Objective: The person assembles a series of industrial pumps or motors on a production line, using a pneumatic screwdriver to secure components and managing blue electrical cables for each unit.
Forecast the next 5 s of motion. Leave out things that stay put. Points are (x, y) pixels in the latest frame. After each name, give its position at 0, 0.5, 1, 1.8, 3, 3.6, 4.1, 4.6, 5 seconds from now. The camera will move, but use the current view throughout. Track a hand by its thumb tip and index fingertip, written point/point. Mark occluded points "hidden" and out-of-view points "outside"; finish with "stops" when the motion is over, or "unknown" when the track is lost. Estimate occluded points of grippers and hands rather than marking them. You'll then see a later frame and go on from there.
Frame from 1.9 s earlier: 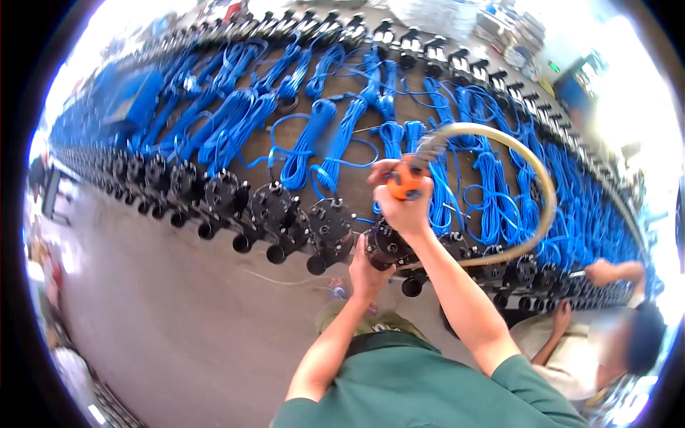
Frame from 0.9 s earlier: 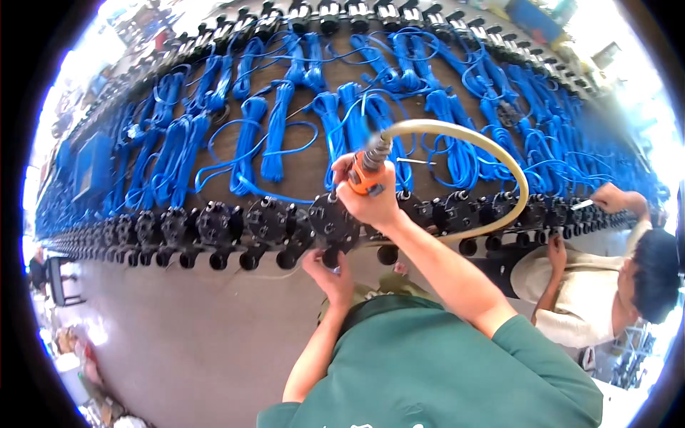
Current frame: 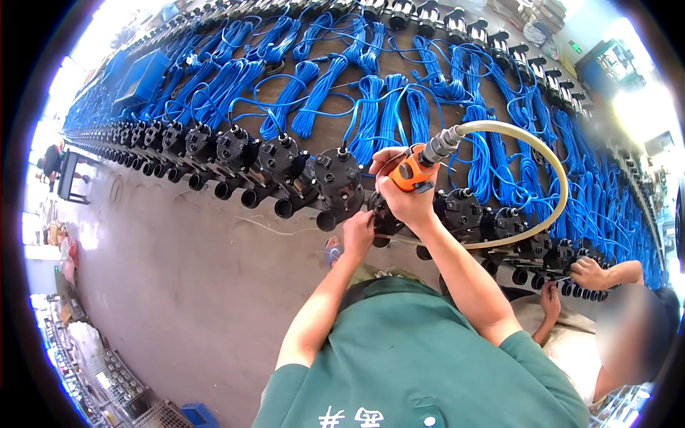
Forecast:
orange pneumatic screwdriver with air hose: (413, 173) (403, 176) (464, 204) (496, 186) (467, 176) (463, 171) (462, 171) (409, 154) (409, 162)
left hand: (373, 218)/(374, 213) (368, 221)/(368, 220) (360, 218)/(354, 218) (392, 200)/(401, 206) (404, 205)/(407, 215) (403, 209)/(405, 213) (372, 199)/(372, 199) (374, 201)/(377, 201) (373, 186)/(373, 184)
right hand: (380, 175)/(378, 157) (374, 181)/(368, 163) (422, 198)/(428, 176) (464, 177)/(483, 172) (449, 168)/(463, 163) (445, 165)/(459, 158) (446, 164)/(460, 155) (394, 151)/(400, 136) (392, 153)/(393, 135)

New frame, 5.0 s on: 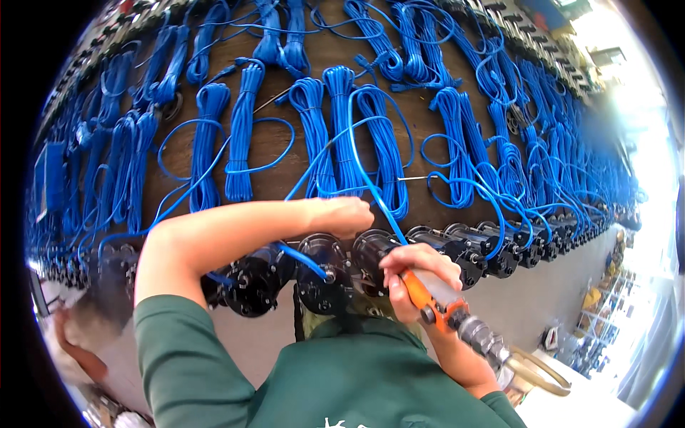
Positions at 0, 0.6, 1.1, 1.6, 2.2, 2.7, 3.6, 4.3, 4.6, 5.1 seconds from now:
orange pneumatic screwdriver with air hose: (426, 299) (547, 375) (513, 347) (490, 320) (464, 329) (445, 315) (457, 295) (474, 258) (509, 293) (480, 291)
left hand: (350, 235)/(348, 230) (402, 306)/(400, 297) (397, 258)/(404, 258) (394, 256)/(401, 255) (406, 269)/(353, 263) (398, 262)/(354, 250) (393, 265)/(352, 252) (411, 271)/(403, 263) (408, 261)/(404, 257) (402, 263)/(400, 257)
right hand: (396, 273)/(396, 254) (525, 368)/(543, 357) (489, 338)/(499, 319) (461, 311)/(468, 296) (427, 326)/(422, 308) (408, 311)/(395, 288) (430, 306)/(427, 290) (447, 269)/(451, 249) (478, 298)/(486, 279) (456, 303)/(457, 291)

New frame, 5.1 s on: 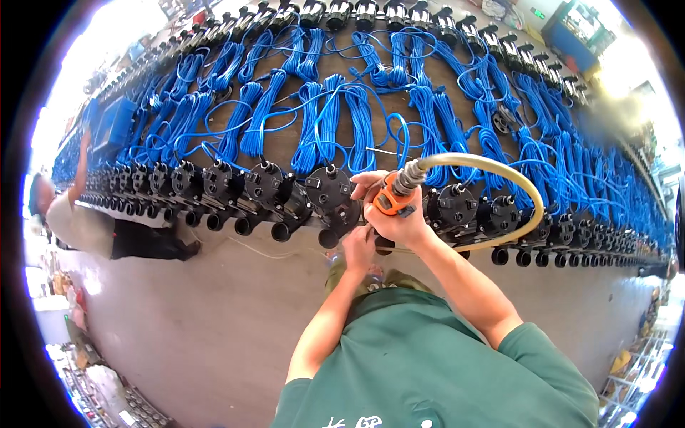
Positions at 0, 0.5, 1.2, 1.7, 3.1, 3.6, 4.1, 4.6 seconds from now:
orange pneumatic screwdriver with air hose: (393, 196) (542, 220) (460, 174) (444, 172) (569, 228) (492, 214) (470, 206) (458, 206)
left hand: (370, 231)/(370, 226) (365, 170)/(371, 167) (379, 206)/(394, 210) (362, 207)/(369, 206) (405, 246)/(408, 246) (408, 229)/(412, 223) stops
right hand: (366, 205)/(357, 181) (505, 206)/(526, 182) (437, 169)/(452, 155) (423, 165)/(436, 152) (541, 228)/(557, 201) (467, 214)/(468, 180) (444, 208)/(444, 179) (431, 206)/(432, 183)

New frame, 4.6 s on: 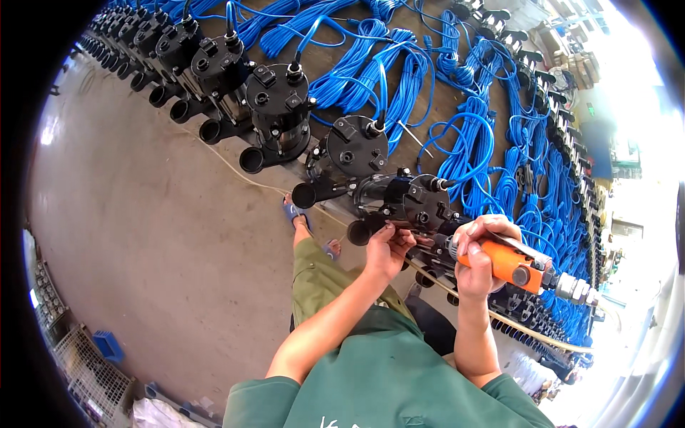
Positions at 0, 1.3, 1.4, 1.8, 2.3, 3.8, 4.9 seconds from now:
orange pneumatic screwdriver with air hose: (503, 263) (515, 188) (489, 168) (487, 219) (498, 252) (485, 176) (481, 230)
left hand: (390, 227)/(396, 228) (402, 230)/(381, 172) (401, 231)/(385, 172) (398, 223)/(380, 177) (398, 224)/(379, 174) (389, 219)/(367, 175) (395, 238)/(396, 231)
right hand: (472, 244)/(491, 222) (468, 167)/(481, 135) (453, 152)/(465, 128) (439, 201)/(447, 169) (459, 234)/(468, 209) (467, 172)/(479, 158) (454, 225)/(462, 204)

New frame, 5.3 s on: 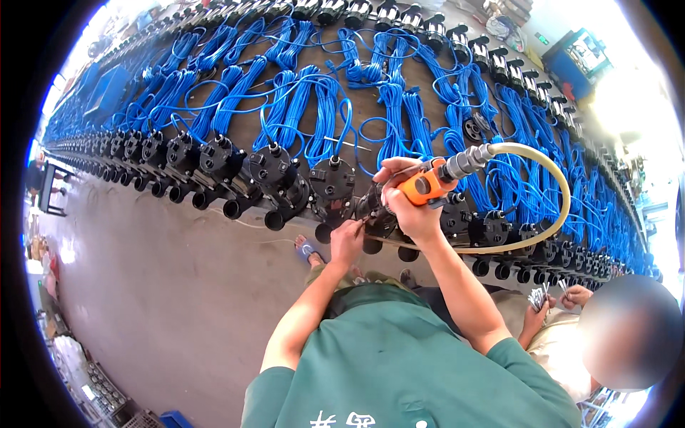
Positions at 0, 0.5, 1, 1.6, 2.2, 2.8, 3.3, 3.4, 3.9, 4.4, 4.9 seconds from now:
orange pneumatic screwdriver with air hose: (423, 186) (406, 193) (413, 221) (499, 218) (455, 176) (455, 179) (401, 160) (396, 167) (404, 172) (541, 250) (484, 222)
left hand: (363, 226)/(362, 220) (363, 229)/(363, 224) (368, 223)/(373, 215) (380, 202)/(391, 207) (378, 209)/(385, 212) (357, 205)/(362, 204) (360, 207)/(366, 207) (360, 207)/(366, 207) (360, 85)/(358, 85) (393, 249)/(393, 250) (394, 230)/(398, 229)
right hand: (385, 189)/(387, 167) (372, 201)/(368, 179) (383, 216)/(387, 186) (469, 207)/(483, 201) (434, 169)/(444, 159) (434, 175)/(449, 159) (384, 157)/(394, 144) (379, 160)/(385, 146) (383, 157)/(385, 138) (505, 236)/(529, 194) (461, 218)/(467, 181)

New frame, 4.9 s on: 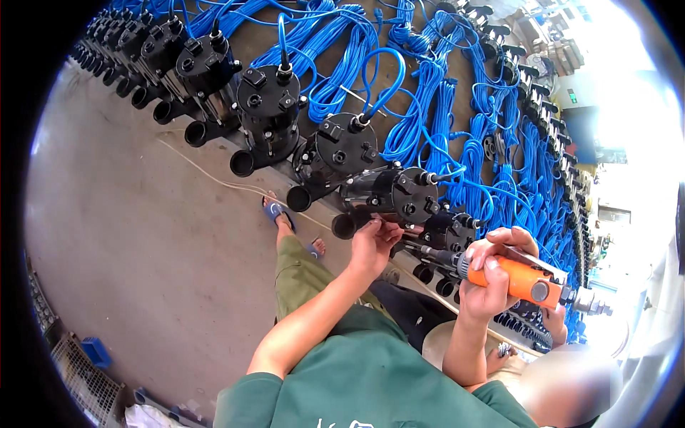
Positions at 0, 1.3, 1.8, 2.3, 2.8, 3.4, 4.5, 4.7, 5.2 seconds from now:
orange pneumatic screwdriver with air hose: (517, 278) (481, 247) (489, 244) (495, 191) (530, 199) (486, 184) (552, 325) (551, 331) (552, 297)
left hand: (377, 220)/(383, 221) (373, 225)/(376, 228) (384, 222)/(358, 171) (385, 226)/(367, 183) (382, 223)/(364, 176) (382, 234)/(380, 219) (425, 213)/(426, 208) (450, 174)/(452, 172) (415, 215)/(416, 222)
right hand: (493, 261)/(517, 224) (449, 230)/(461, 210) (452, 226)/(469, 182) (450, 169)/(465, 129) (490, 168)/(519, 132) (467, 180)/(484, 159) (538, 296)/(560, 285) (539, 309)/(554, 302) (532, 275)/(546, 273)

